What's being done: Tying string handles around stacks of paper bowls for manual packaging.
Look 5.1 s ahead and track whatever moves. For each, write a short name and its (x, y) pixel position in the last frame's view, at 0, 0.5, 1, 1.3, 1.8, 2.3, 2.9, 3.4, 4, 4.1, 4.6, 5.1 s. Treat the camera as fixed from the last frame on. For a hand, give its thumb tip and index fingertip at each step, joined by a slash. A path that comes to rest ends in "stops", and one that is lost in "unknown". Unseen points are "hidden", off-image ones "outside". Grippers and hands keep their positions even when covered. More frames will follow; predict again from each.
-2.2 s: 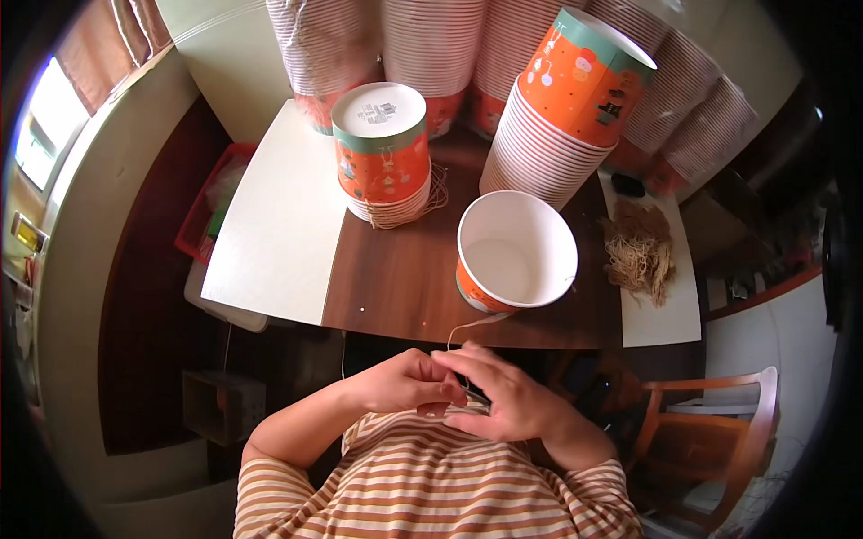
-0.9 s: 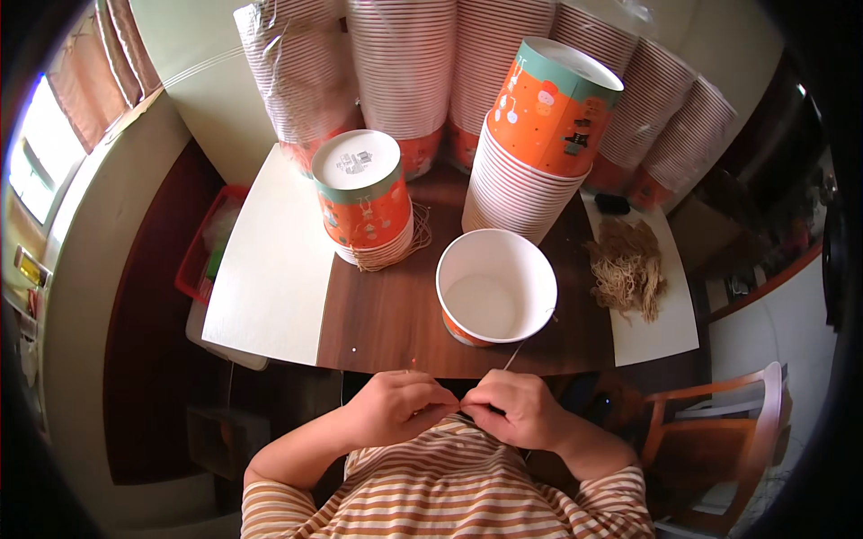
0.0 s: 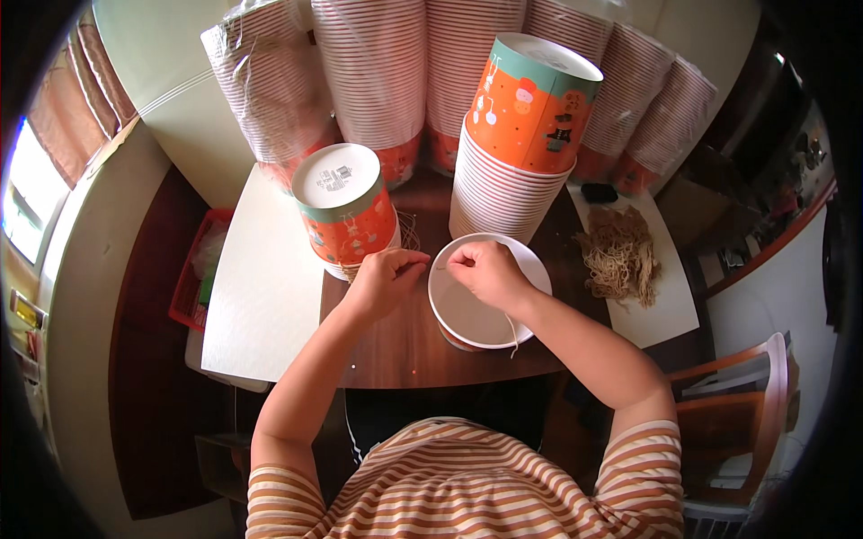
orange paper bowl with green base: (488, 296) (488, 296) (495, 319) (479, 347) (476, 325) (468, 326) (477, 318) (465, 319) (386, 310) stops
piece of tan twine: (510, 325) (510, 324) (443, 319) (456, 395) (461, 370) (437, 369) (485, 313) (430, 381) (384, 327) stops
left hand: (419, 268)/(424, 257) (424, 275)/(432, 262) (427, 336)/(427, 326) (422, 415)/(426, 415) (432, 367)/(438, 368) (432, 377)/(439, 372) (430, 377)/(435, 373) (418, 387)/(413, 381) (411, 383)/(404, 378) (408, 383)/(401, 379) (403, 386)/(393, 383) (406, 392)/(399, 383)
right hand: (453, 266)/(454, 271) (449, 266)/(452, 270) (444, 321)/(443, 318) (483, 421)/(475, 390) (485, 376)/(471, 365) (463, 331)/(465, 325) (455, 375)/(461, 370) (448, 398)/(449, 393) (426, 365)/(418, 365) (423, 364)/(413, 366) (417, 375)/(409, 372) (419, 379)/(409, 375)

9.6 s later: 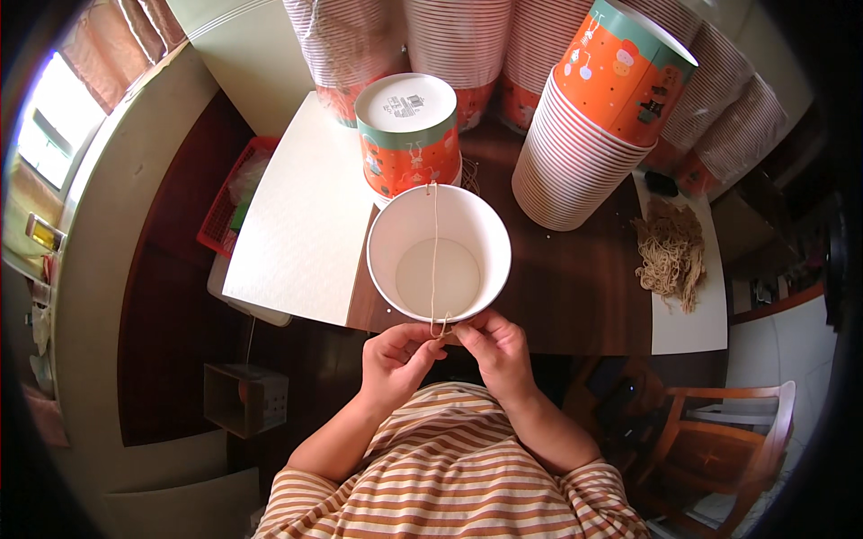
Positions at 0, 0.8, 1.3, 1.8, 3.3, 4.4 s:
orange paper bowl with green base: (438, 255) (436, 250) (436, 250) (434, 260) (459, 248) (453, 246)
left hand: (434, 342)/(439, 330) (432, 344)/(430, 341) (440, 343)/(433, 335) (428, 357)/(426, 361) (434, 337)/(439, 341) (438, 341)/(435, 347)
right hand: (461, 325)/(453, 326) (450, 340)/(445, 335) (436, 346)/(432, 346) (443, 334)/(432, 339) (443, 336)/(441, 333) (447, 319)/(451, 320)

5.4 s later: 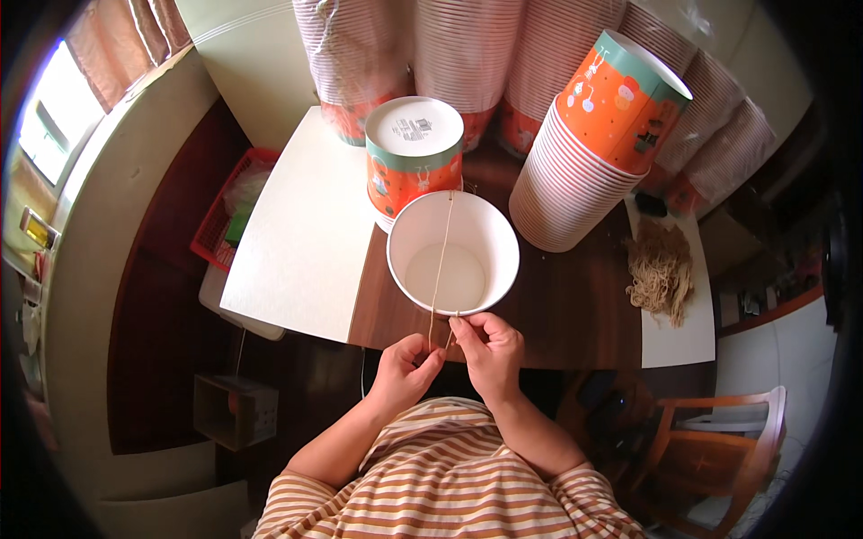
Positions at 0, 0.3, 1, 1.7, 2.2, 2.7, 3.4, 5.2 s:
orange paper bowl with green base: (452, 253) (453, 255) (483, 291) (531, 194) (483, 135) (504, 125) (461, 92) (406, 156)
piece of tan twine: (437, 286) (437, 280) (464, 350) (474, 272) (438, 212) (480, 210) (509, 168) (444, 218)
left hand: (443, 351)/(434, 360) (411, 334)/(414, 328) (404, 272)/(408, 257) (469, 301)/(481, 238) (526, 258)/(488, 205) (535, 275)/(522, 232) (570, 176)/(554, 148) (495, 203)/(491, 197)
right hand: (454, 317)/(456, 323) (515, 284)/(518, 295) (573, 276)/(567, 233) (616, 228)/(622, 214) (556, 181)/(571, 172) (578, 154)/(589, 161) (532, 117)/(546, 104) (444, 154)/(445, 140)

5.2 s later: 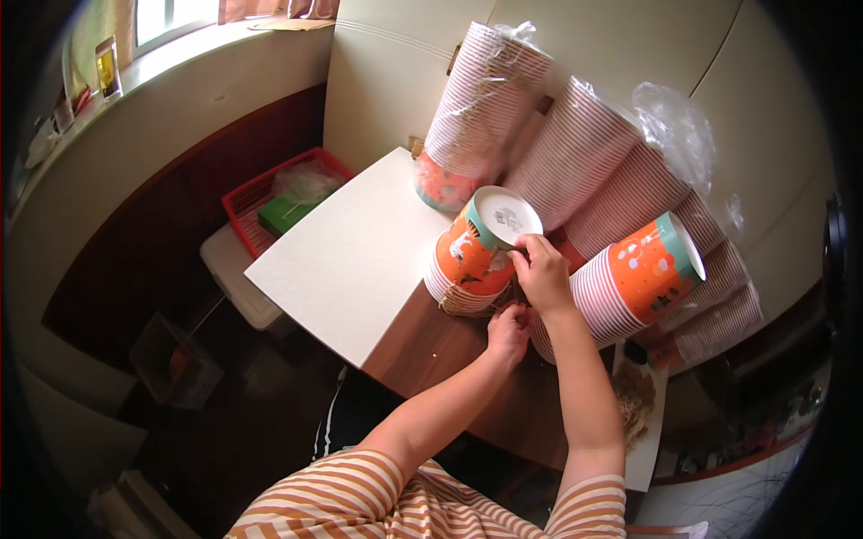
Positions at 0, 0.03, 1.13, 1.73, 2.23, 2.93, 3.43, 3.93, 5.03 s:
orange paper bowl with green base: (655, 267) (655, 267) (655, 267) (655, 267) (655, 267) (657, 259) (760, 310) (529, 393) (538, 390)
left hand: (521, 305)/(519, 299) (520, 306)/(519, 299) (515, 282)/(521, 271) (512, 368)/(518, 359) (469, 419)/(477, 415) (469, 416)/(474, 412) (472, 415)/(477, 408) (495, 372)/(504, 350) (504, 332)/(510, 324)
right hand: (515, 252)/(521, 242) (515, 253)/(521, 243) (510, 256)/(514, 246) (520, 288)/(529, 266) (659, 302)/(672, 293) (686, 249)/(699, 249) (749, 402)/(763, 392) (530, 429)/(524, 414) (622, 388)/(623, 390)

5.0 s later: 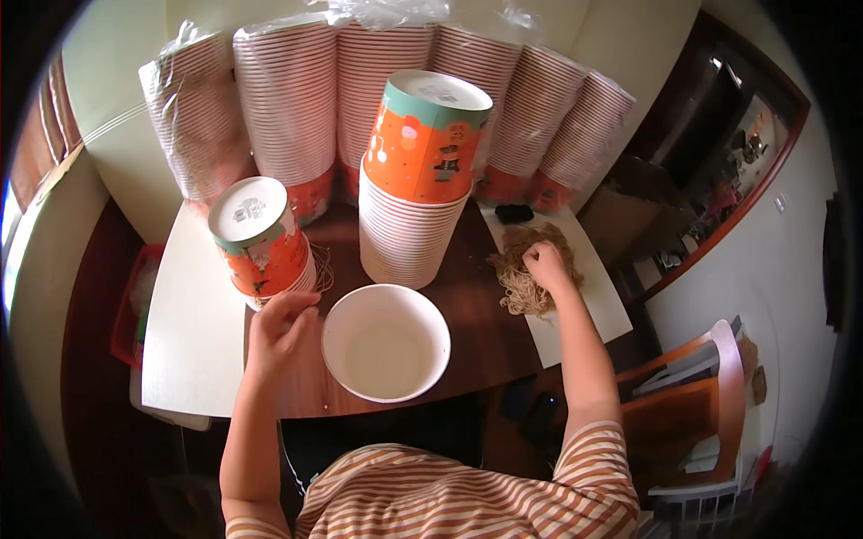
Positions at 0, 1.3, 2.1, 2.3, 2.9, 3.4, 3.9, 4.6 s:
piece of tan twine: hidden (436, 357) (397, 423) (407, 414) (403, 408) (428, 382) (331, 330) (352, 384)
left hand: (312, 311)/(314, 298) (346, 388)/(362, 385) (389, 429)/(394, 428) (388, 443)/(389, 439) (334, 401)/(341, 381) (312, 336)/(314, 327) (316, 337)/(321, 324) (324, 388)/(327, 390)
right hand: (520, 257)/(524, 259) (457, 350)/(457, 346) (404, 424)/(399, 418) (407, 433)/(400, 428) (359, 381)/(362, 382) (347, 330)/(352, 332) (342, 328)/(345, 328) (369, 417)/(376, 395)

